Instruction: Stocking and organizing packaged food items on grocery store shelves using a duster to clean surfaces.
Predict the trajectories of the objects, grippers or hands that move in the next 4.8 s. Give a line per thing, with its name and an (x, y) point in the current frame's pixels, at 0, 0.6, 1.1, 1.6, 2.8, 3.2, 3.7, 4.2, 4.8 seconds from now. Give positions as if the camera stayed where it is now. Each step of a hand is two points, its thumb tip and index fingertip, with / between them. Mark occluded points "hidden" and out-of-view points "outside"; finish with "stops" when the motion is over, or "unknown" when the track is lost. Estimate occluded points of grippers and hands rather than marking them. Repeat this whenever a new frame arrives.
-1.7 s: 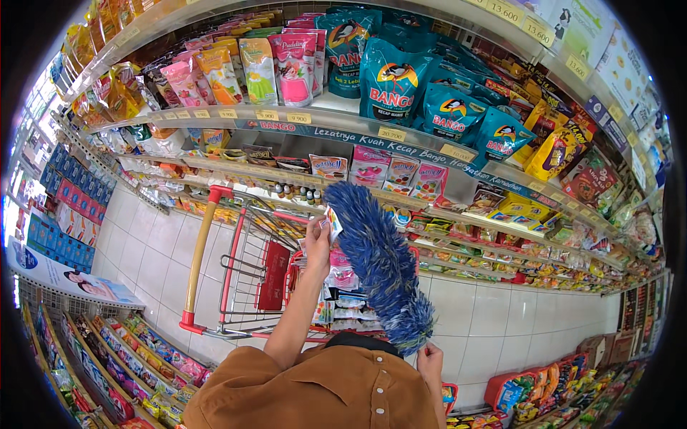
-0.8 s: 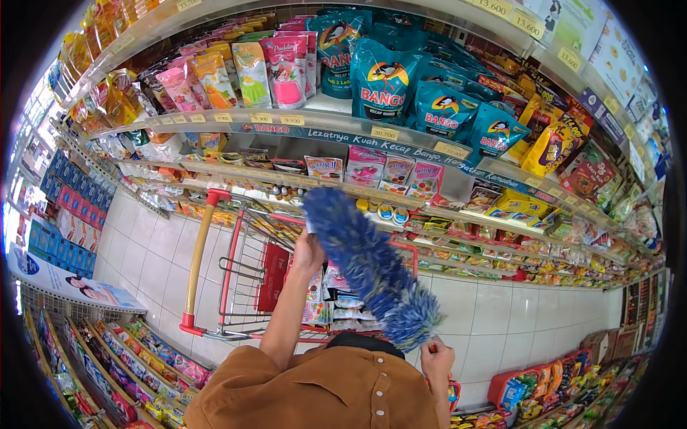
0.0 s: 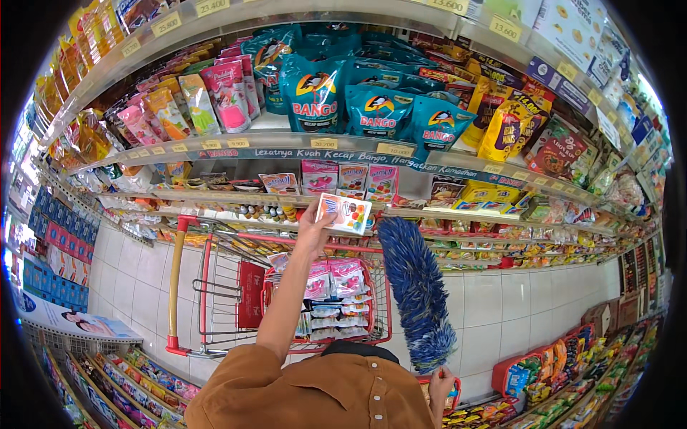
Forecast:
blue feather duster: (416, 292) (417, 295) (414, 297) (407, 298) (329, 283) (328, 267) (323, 276) (367, 250) (345, 272)
white and orange jelly powder packet: (343, 213) (347, 181) stops
white and orange jelly powder packet: hidden hidden hidden (275, 263) (258, 253) (269, 248) (257, 254) (273, 241) (279, 241)
left hand: (331, 211)/(329, 197) (338, 174)/(344, 164) (351, 193)/(346, 177) (312, 232)/(310, 223) (254, 251)/(261, 245) (266, 253)/(271, 241) (221, 247)/(262, 229) (267, 244)/(269, 237) (277, 240)/(288, 233)
right hand: (437, 368)/(437, 372) (435, 364)/(434, 368) (431, 365)/(430, 367) (424, 367)/(422, 374) (391, 349)/(392, 353) (390, 338)/(393, 337) (400, 337)/(403, 338) (410, 332)/(412, 332) (407, 343)/(411, 344)

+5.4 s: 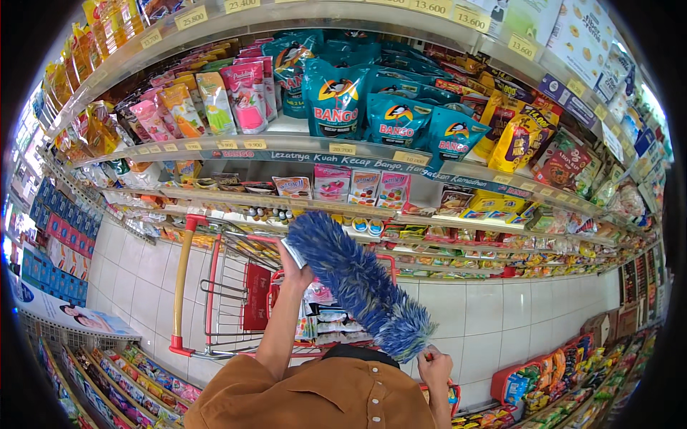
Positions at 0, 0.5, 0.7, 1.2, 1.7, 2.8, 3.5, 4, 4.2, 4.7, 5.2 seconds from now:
blue feather duster: (357, 282) (428, 288) (430, 296) (431, 311) (436, 318) (392, 293) (345, 281) (347, 279) (368, 266) (348, 281) (352, 277)
white and orange jelly powder packet: (293, 253) (338, 240) (353, 216) (363, 187) stops
white and orange jelly powder packet: hidden hidden hidden hidden hidden (285, 252) (288, 253) (291, 254) (303, 252) (294, 257) (298, 261)
left hand: (280, 235)/(307, 226) (323, 216)/(331, 214) (344, 196)/(338, 189) (354, 179)/(350, 159) (346, 192)/(345, 175) (267, 245)/(278, 241) (256, 245)/(297, 235) (270, 240)/(301, 235) (291, 247)/(296, 238) (289, 243)/(303, 236) (283, 240)/(306, 231)
right hand: (422, 350)/(426, 352) (442, 369)/(442, 368) (440, 371)/(439, 372) (434, 375)/(431, 378) (435, 379)/(430, 386) (412, 364)/(410, 368) (407, 341)/(412, 342) (410, 339)/(416, 342) (416, 337)/(419, 341) (408, 344)/(413, 344) (416, 345)/(421, 346)

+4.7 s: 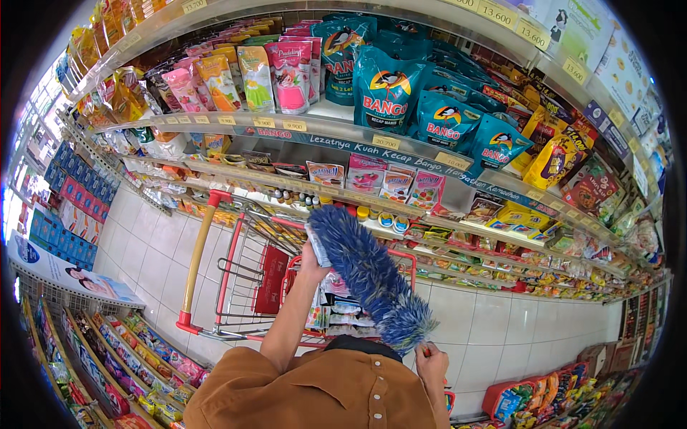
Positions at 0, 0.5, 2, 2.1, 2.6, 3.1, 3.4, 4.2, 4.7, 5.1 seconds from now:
blue feather duster: (368, 276) (372, 272) (425, 303) (424, 303) (424, 300) (422, 300) (421, 301) (423, 306) (419, 307) (407, 306)
white and orange jelly powder packet: (318, 246) (322, 250) (394, 184) (393, 184) (390, 184) (391, 186) (392, 186) (390, 187) (397, 182) (397, 182)
left hand: (314, 231)/(329, 225) (309, 227)/(333, 221) (391, 178)/(386, 164) (388, 176)/(383, 164) (385, 178)/(379, 170) (390, 184)/(390, 167) (393, 189)/(400, 167) (391, 185)/(400, 172) (312, 260)/(312, 251) (303, 262)/(305, 256)
right hand: (419, 346)/(423, 347) (426, 348)/(430, 350) (424, 370)/(427, 369) (423, 370)/(426, 368) (425, 367)/(421, 373) (424, 366)/(420, 372) (424, 366)/(420, 374) (425, 371)/(421, 378) (424, 375)/(423, 378) (417, 376)/(414, 381)

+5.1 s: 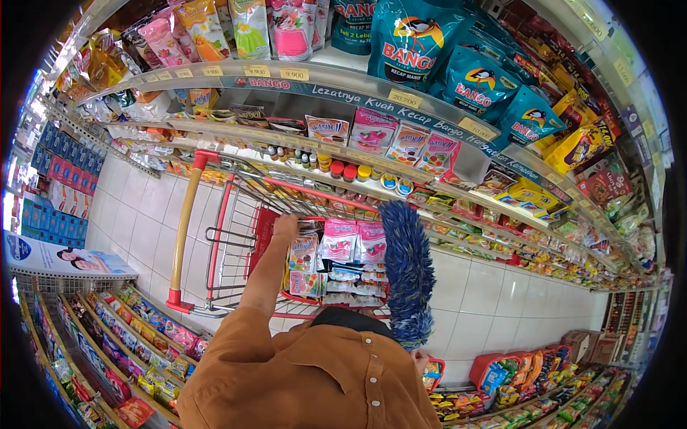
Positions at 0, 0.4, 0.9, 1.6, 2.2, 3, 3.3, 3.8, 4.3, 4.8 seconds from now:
blue feather duster: (408, 273) (414, 273) (422, 273) (373, 255) (365, 253) (363, 237) (362, 236) (378, 236) (443, 261) (444, 289)
white and orange jelly powder packet: hidden (318, 225) (325, 248) hidden hidden hidden hidden (322, 197) (361, 207) (409, 150)
left hand: (301, 223)/(303, 216) (321, 218)/(316, 212) (332, 235)/(325, 235) (297, 199)/(336, 197) (294, 199)/(323, 190) (322, 186)/(334, 183) (316, 186)/(330, 181) (320, 191)/(337, 186) (353, 185)/(375, 189) (403, 150)/(396, 127)
right hand: (414, 348)/(411, 353) (412, 347)/(410, 351) (417, 347)/(412, 351) (418, 324)/(422, 327) (420, 323)/(424, 325) (414, 315)/(416, 315) (418, 314)/(422, 314) (426, 319)/(428, 320) (445, 351)/(444, 353) (429, 361)/(426, 360)

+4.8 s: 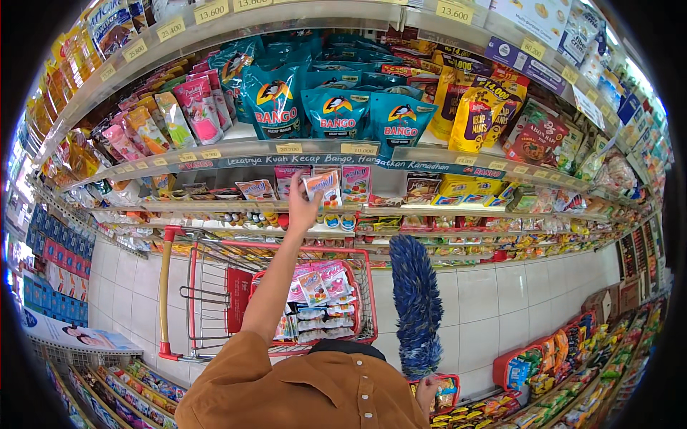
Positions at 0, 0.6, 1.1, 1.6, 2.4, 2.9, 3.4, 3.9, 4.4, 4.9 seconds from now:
blue feather duster: (416, 305) (412, 310) (409, 308) (402, 310) (383, 297) (353, 288) (351, 282) (364, 268) (344, 276) (346, 275)
white and orange jelly powder packet: (313, 287) (313, 287) (313, 287) (313, 287) (310, 268) (299, 261) (299, 257) (301, 253) (295, 256) (296, 257)
left hand: (317, 191)/(306, 173) (322, 182)/(317, 169) (320, 179)/(327, 172) (324, 193)/(312, 177) (300, 262)/(307, 260) (263, 252)/(299, 246) (263, 251)/(301, 242) (294, 245)/(302, 242) (294, 237)/(309, 232) (292, 238)/(309, 234)
right hand: (423, 376)/(421, 376) (416, 377)/(412, 384) (416, 374)/(412, 380) (414, 375)/(410, 381) (413, 364)/(412, 368) (404, 346)/(409, 347) (402, 344)/(406, 348) (408, 335)/(411, 341) (399, 339)/(403, 340) (408, 338)/(413, 339)

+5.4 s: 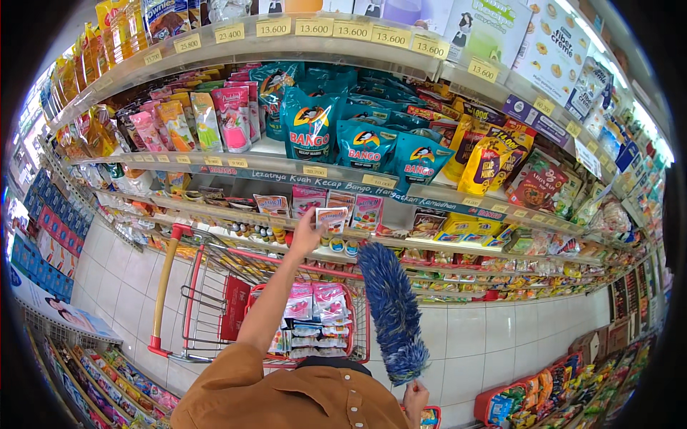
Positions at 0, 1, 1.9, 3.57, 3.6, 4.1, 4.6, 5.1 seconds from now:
blue feather duster: (392, 311) (383, 319) (377, 324) (373, 335) (373, 333) (359, 321) (346, 298) (317, 310)
white and orange jelly powder packet: (331, 220) (343, 212) stops
white and orange jelly powder packet: hidden hidden hidden hidden hidden (271, 277) (286, 289) hidden
left hand: (326, 225)/(321, 210) (340, 210)/(336, 192) (342, 195)/(346, 179) (272, 300)/(273, 294) (272, 300)/(272, 293) (263, 278)/(261, 273) (256, 281)/(281, 272) (242, 277)/(285, 270)
right hand: (411, 381)/(411, 385) (400, 384)/(399, 391) (398, 387)/(397, 392) (387, 403)/(385, 411) (386, 402)/(384, 409) (388, 383)/(388, 391) (391, 366)/(394, 373) (379, 370)/(385, 369)

